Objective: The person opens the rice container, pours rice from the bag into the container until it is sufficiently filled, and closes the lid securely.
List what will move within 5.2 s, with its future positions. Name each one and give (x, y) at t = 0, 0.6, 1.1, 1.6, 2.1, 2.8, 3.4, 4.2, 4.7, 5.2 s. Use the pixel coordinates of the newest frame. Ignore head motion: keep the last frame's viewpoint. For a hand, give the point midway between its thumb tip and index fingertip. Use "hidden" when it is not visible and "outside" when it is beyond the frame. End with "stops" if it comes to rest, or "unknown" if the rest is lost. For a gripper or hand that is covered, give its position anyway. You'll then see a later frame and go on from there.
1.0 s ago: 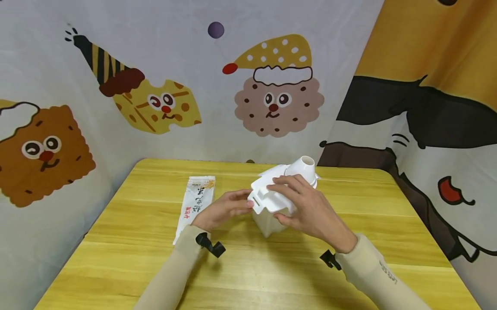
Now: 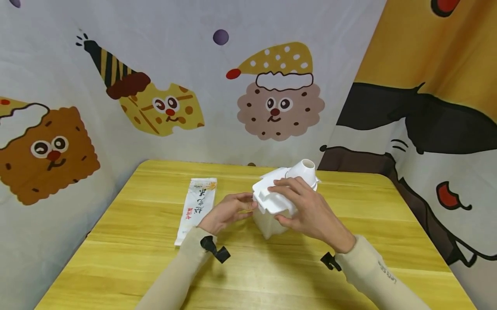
left hand: (259, 200) (260, 187) (277, 193) (279, 196) (279, 196) (279, 197) (279, 198) (266, 202) (268, 208) (271, 207)
right hand: (274, 204) (284, 207) (295, 211) (298, 210) (298, 208) (297, 207) (296, 207) (305, 199) (307, 171) (306, 173)

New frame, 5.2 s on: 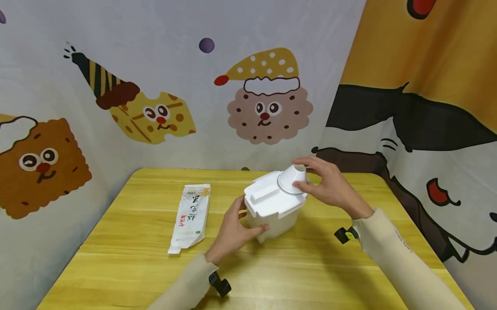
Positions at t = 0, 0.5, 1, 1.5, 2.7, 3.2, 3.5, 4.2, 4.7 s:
left hand: (262, 211) (260, 207) (257, 200) (257, 199) (255, 194) (255, 190) (254, 192) stops
right hand: (295, 175) (298, 178) (298, 183) (299, 184) (297, 191) (292, 198) (292, 199) (299, 205) (297, 206)

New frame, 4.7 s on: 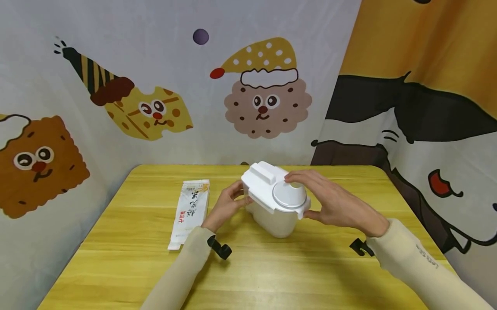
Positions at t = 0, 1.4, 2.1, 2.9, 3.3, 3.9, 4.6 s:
left hand: (254, 190) (257, 194) (258, 190) (258, 197) (259, 196) (261, 194) (261, 198)
right hand: (296, 201) (293, 194) (287, 200) (289, 197) (289, 198) (283, 201) (283, 199)

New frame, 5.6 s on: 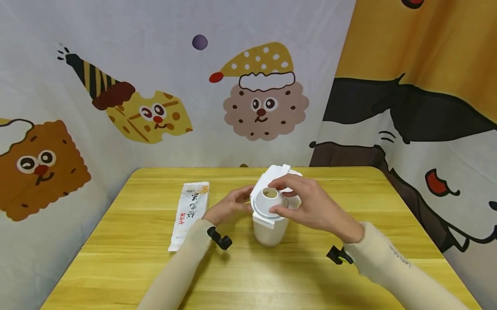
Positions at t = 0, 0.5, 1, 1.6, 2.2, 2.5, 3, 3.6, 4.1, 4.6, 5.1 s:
left hand: (260, 197) (257, 199) (263, 209) (261, 203) stops
right hand: (271, 202) (271, 200) (272, 201) (267, 196) (267, 194) (277, 196) (291, 199) stops

